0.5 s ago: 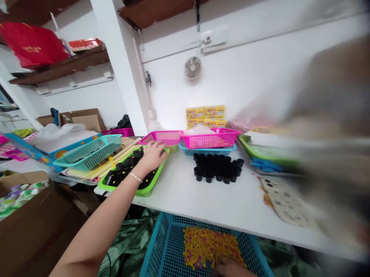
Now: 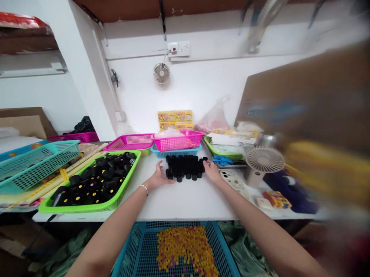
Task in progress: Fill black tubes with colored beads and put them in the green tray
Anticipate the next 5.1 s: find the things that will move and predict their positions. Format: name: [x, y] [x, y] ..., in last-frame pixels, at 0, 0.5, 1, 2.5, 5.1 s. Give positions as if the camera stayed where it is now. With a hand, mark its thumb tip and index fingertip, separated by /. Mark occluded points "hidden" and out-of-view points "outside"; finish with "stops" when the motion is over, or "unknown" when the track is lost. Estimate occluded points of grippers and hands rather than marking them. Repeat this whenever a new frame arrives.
bunch of black tubes: [184, 171] [179, 179] [176, 196] stops
black plastic tube: hidden hidden [167, 200] [154, 206] hidden
left hand: [174, 182]/[163, 161] [180, 190]/[176, 168] [178, 213]/[166, 181] [156, 213]/[151, 187] [120, 167]/[122, 161]
right hand: [205, 162]/[204, 163] [187, 170]/[186, 171] [188, 174]/[182, 176] [155, 205]/[154, 210] outside

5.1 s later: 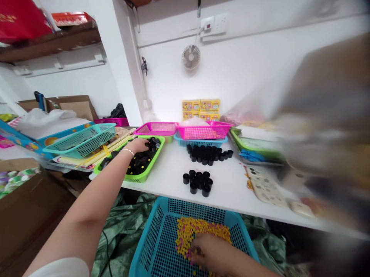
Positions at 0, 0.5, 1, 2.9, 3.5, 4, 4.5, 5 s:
black plastic tube: [186, 178] [186, 178] [182, 184] [181, 190] [156, 139] hidden hidden hidden
black plastic tube: [194, 189] [194, 189] [194, 189] [194, 189] [194, 189] [194, 189] [183, 187] [182, 190]
left hand: [148, 149]/[150, 144] [185, 183]/[187, 169] [185, 188]/[185, 182] [182, 196]/[180, 191] [159, 140]/[156, 137] [193, 190]/[192, 180] [186, 192]/[185, 181] [183, 198]/[183, 188]
right hand: [195, 266]/[193, 260] [199, 257]/[196, 261] [195, 252]/[192, 258] [180, 189]/[179, 187] [195, 261]/[186, 259] unknown

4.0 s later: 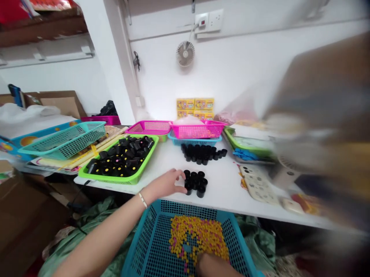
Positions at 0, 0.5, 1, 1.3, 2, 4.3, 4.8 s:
black plastic tube: [188, 189] [177, 187] [176, 190] [175, 191] [176, 191] hidden hidden
left hand: [188, 190]/[186, 179] [180, 192]/[180, 181] [177, 199]/[177, 188] stops

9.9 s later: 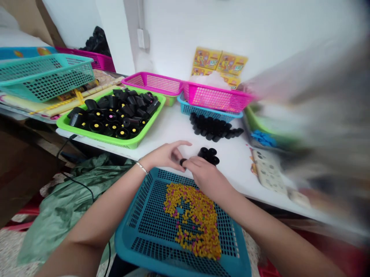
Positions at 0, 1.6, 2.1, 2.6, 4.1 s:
black plastic tube: [183, 162] [150, 145] [135, 120] hidden hidden
black plastic tube: [204, 152] [204, 152] [204, 152] [204, 152] [182, 164]
left hand: [184, 172]/[192, 145] [157, 150]/[162, 135] [145, 125]/[148, 115] [199, 149]/[207, 149] [181, 173]/[186, 164]
right hand: [193, 169]/[181, 170] [191, 201]/[182, 187] [187, 231]/[180, 230] [191, 234]/[185, 232] [192, 173]/[180, 163]

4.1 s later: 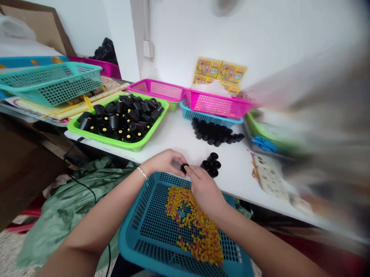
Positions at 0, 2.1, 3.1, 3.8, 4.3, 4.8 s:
black plastic tube: [205, 165] [204, 164] [192, 170] stops
left hand: [184, 177]/[188, 167] [205, 170]/[206, 161] [192, 178]/[191, 167] [191, 179]/[193, 153] stops

